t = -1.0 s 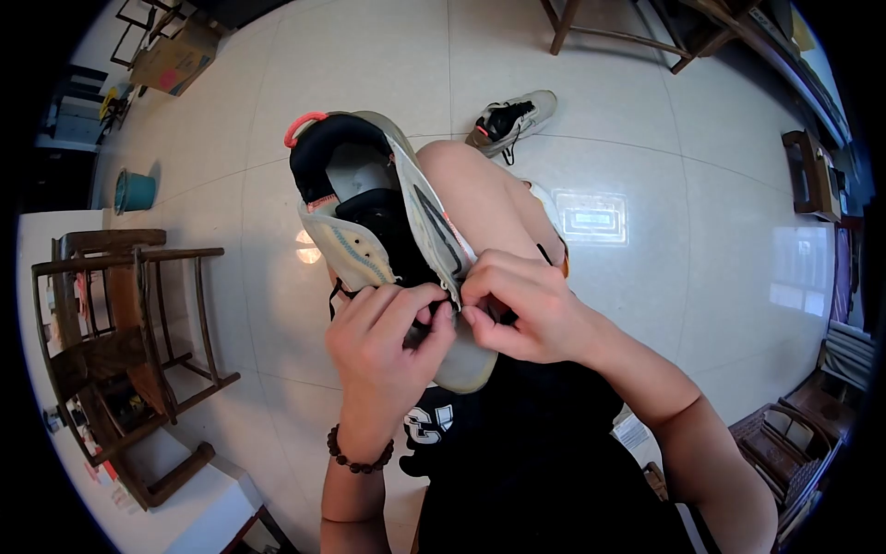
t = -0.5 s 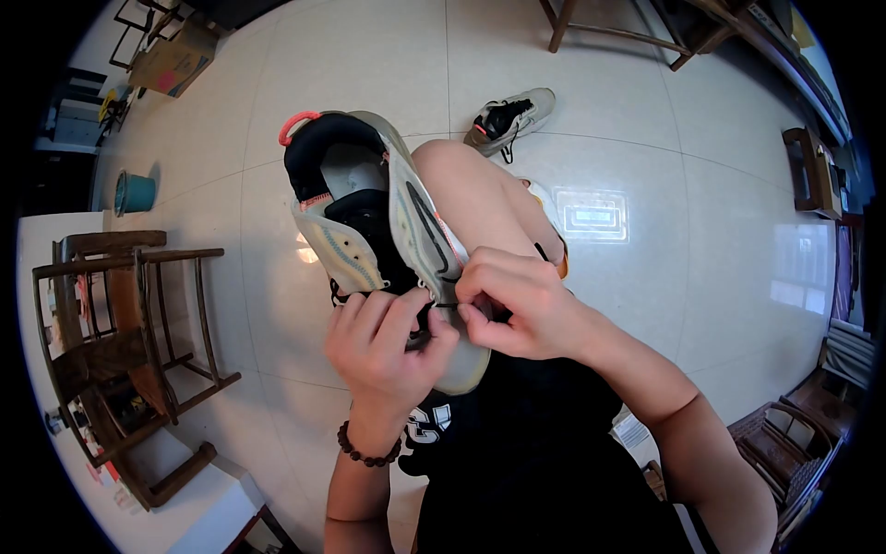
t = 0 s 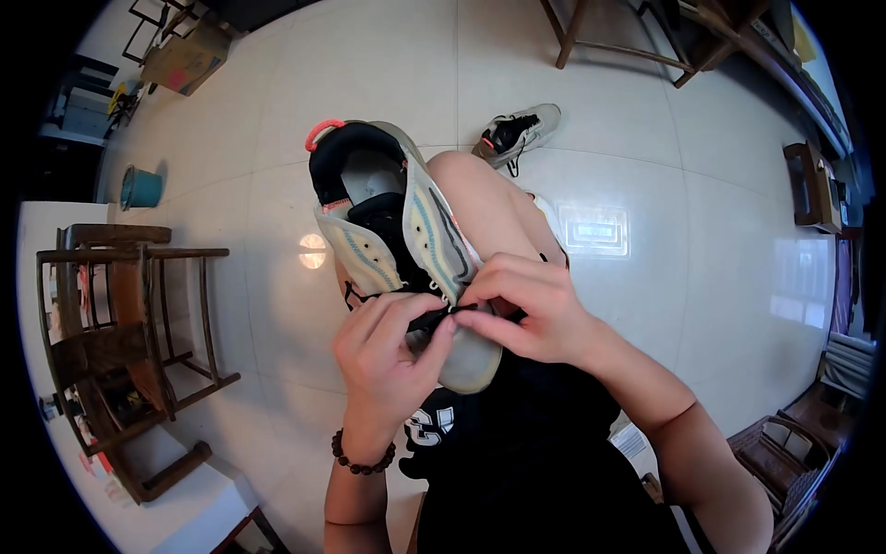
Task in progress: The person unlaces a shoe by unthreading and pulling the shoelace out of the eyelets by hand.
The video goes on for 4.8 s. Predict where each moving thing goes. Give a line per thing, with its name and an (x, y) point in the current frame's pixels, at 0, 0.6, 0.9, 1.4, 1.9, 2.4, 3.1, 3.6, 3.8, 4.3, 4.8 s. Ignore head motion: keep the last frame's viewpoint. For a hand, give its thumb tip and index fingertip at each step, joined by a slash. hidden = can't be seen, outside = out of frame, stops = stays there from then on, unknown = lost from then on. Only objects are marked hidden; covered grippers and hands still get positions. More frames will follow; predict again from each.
black shoelace: (454, 310) (476, 311) (454, 316) (519, 274) (467, 312) (517, 281) (562, 214) (584, 200) (566, 185) (484, 260) (489, 238)
left hand: (445, 317)/(433, 305) (436, 314)/(431, 306) (437, 313)/(431, 306) (437, 316)/(432, 306) (437, 313)/(431, 306) (434, 320)/(421, 283) (437, 327)/(416, 271) (442, 328)/(423, 301) (438, 329)/(421, 315) (422, 332)/(401, 320) (422, 319)/(405, 310)
right hand: (461, 318)/(469, 299) (495, 301)/(499, 267) (464, 323)/(476, 302) (593, 180)/(598, 168) (472, 320)/(483, 307) (561, 269)/(571, 253) (703, 80)/(691, 75) (735, 70)/(727, 63) (675, 61)/(680, 52) (510, 203)/(510, 209) (488, 159)/(492, 158)

